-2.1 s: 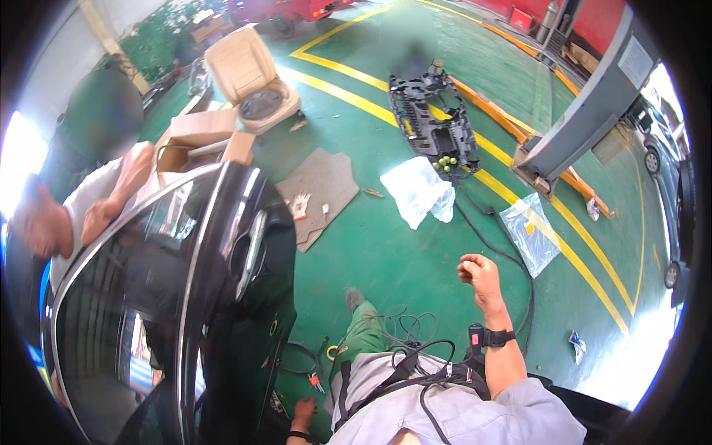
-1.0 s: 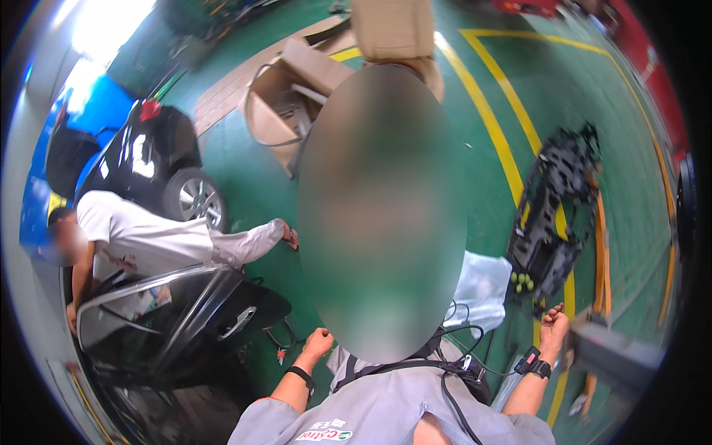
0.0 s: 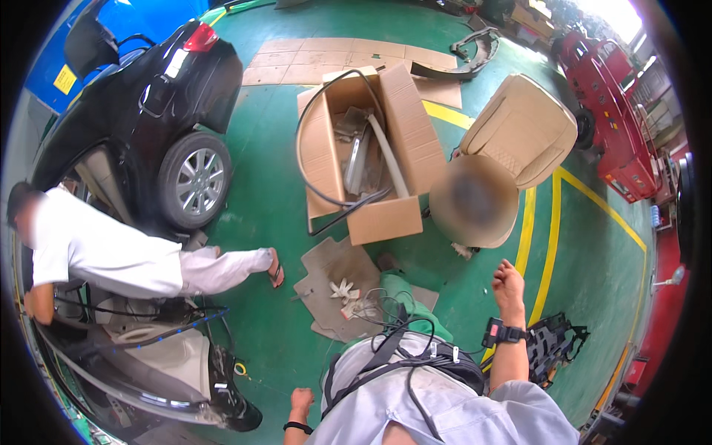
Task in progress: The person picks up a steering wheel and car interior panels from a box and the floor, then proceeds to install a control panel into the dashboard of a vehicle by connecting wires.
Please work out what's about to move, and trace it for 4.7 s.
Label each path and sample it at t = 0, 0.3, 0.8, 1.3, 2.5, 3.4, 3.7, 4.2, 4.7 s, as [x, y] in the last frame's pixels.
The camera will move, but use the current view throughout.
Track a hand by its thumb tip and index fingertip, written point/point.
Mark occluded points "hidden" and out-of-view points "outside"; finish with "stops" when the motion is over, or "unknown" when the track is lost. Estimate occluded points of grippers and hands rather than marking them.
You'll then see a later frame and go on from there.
left hand: [308, 390]/[310, 392] [281, 342]/[284, 344] [239, 226]/[240, 231] [205, 154]/[205, 157] [242, 16]/[242, 17] [221, 49]/[224, 53] [203, 49]/[206, 50] [160, 46]/[160, 48] [132, 59]/[133, 61]
right hand: [499, 272]/[502, 258] [463, 183]/[462, 171] [363, 128]/[362, 120] [343, 81]/[346, 77] outside outside outside [209, 10]/[210, 10] [138, 44]/[138, 46]

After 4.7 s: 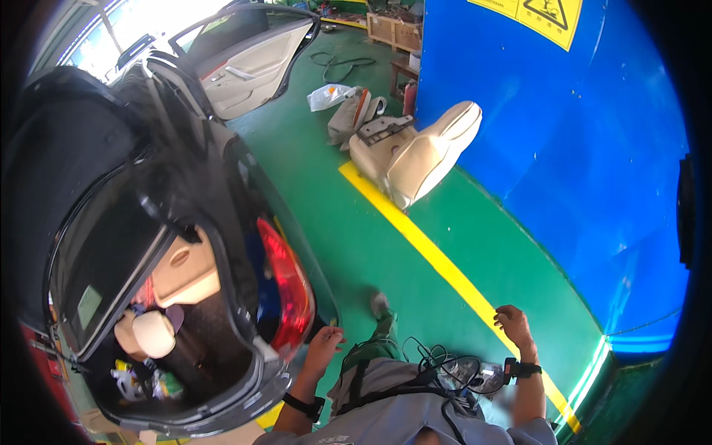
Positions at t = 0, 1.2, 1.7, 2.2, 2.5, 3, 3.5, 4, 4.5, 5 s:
beige glove box housing with wood trim: [348, 117] [348, 117] [348, 117] [354, 114] [356, 121] [346, 105] [327, 114] [325, 119] [313, 119] [313, 119]
beige glove box lid with latch: [375, 111] [375, 111] [375, 111] [375, 111] [375, 111] [375, 111] [375, 111] [375, 111] [361, 117] [355, 121]
left hand: [340, 333]/[342, 330] [274, 179]/[274, 185] [277, 136]/[273, 141] [301, 142]/[298, 142] [297, 136]/[297, 134] stops
right hand: [503, 317]/[500, 313] [395, 113]/[394, 116] [370, 116]/[370, 118] [358, 131]/[367, 133] [361, 136]/[370, 136] [348, 115]/[355, 109] [310, 119]/[314, 113] [309, 127]/[315, 122] [369, 130]/[379, 129] [354, 135]/[363, 140]

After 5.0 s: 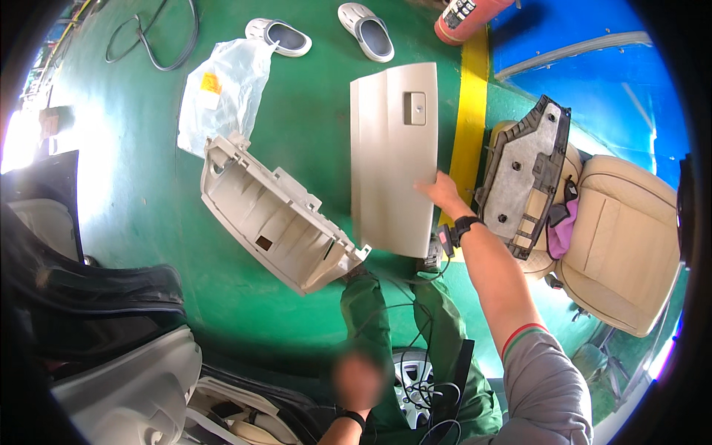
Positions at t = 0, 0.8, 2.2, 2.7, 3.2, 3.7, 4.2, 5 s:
black and grey under-dash cover panel: [525, 176] [515, 165] [533, 193] [533, 193] hidden hidden hidden hidden
black rear car door with beige lining: [111, 356] [111, 356] [111, 356] [111, 356] [111, 356] [111, 356] [111, 356] outside
left hand: [369, 365]/[366, 364] [369, 359]/[365, 359] [333, 428]/[329, 423] outside/[354, 439] [418, 440]/[425, 432] [431, 430]/[439, 420] [422, 434]/[432, 429] outside
right hand: [414, 187]/[431, 175] [464, 217]/[498, 196] [570, 290]/[568, 289] [549, 237]/[550, 246] [417, 286]/[427, 292] [269, 335]/[263, 342] [211, 8]/outside unknown

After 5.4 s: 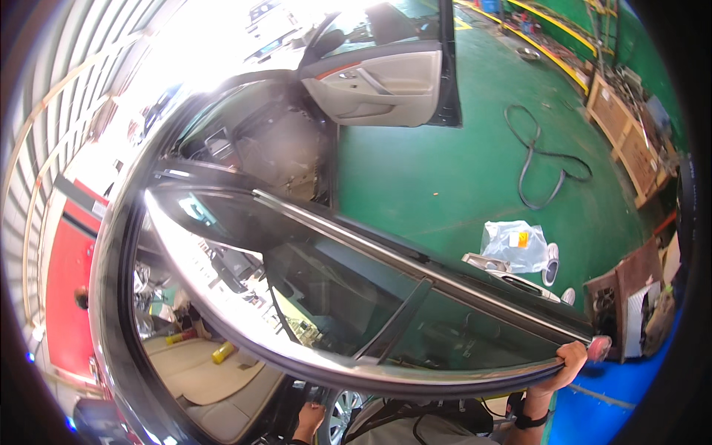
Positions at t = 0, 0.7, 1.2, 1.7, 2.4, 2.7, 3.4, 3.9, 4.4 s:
black rear car door with beige lining: [356, 289] [329, 326] [312, 348] [312, 348] [312, 348] [312, 348] [312, 348] [312, 348] hidden
left hand: [323, 408]/[318, 411] outside outside outside outside unknown

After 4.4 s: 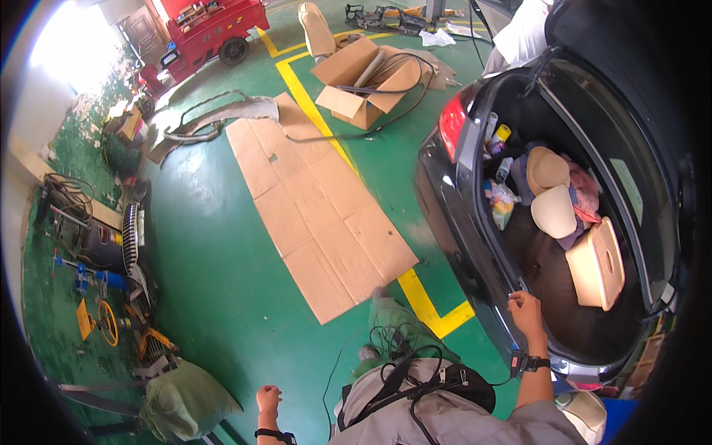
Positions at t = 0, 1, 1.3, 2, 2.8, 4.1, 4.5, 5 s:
left hand: [276, 389]/[277, 388] [277, 236]/[278, 239] [293, 158]/[290, 162] [375, 104]/[366, 114] [414, 89]/[404, 96] [427, 59]/[424, 73] [427, 58]/[425, 69] [418, 58]/[420, 63]
right hand: [512, 300]/[511, 298] [427, 91]/[427, 91] [441, 69]/[440, 69] [468, 54]/[467, 54] [479, 37]/[479, 38] [476, 22]/[475, 24] [473, 17]/[473, 19] [474, 12]/[474, 13]

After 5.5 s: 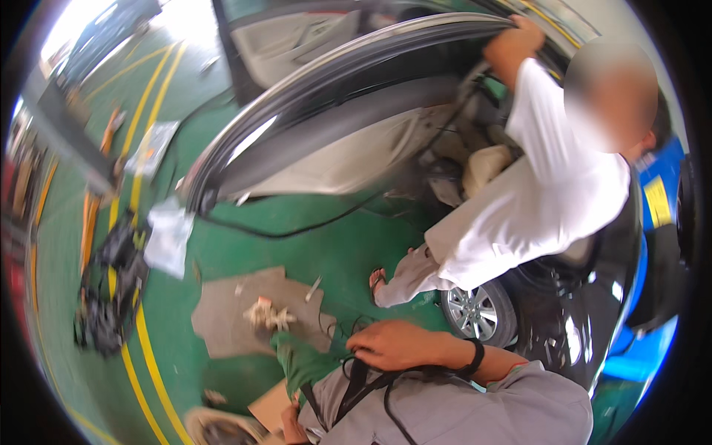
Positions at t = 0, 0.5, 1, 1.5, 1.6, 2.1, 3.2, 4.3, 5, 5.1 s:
left hand: [294, 402]/[299, 401] [228, 365]/[231, 367] [154, 314]/[155, 316] [137, 227]/[135, 230] [150, 201]/[148, 205] [213, 134]/[214, 132] [349, 47]/[340, 56] [361, 49]/[346, 57] [361, 57]/[353, 64] [371, 54]/[364, 63]
right hand: [358, 355]/[350, 347] [183, 333]/[180, 325] [143, 243]/[144, 239] [161, 179]/[166, 178] [179, 179]/[183, 179] [219, 145]/[226, 146] [364, 62]/[375, 67] [476, 72]/[485, 82] [456, 74]/[466, 80] [456, 74]/[465, 80]

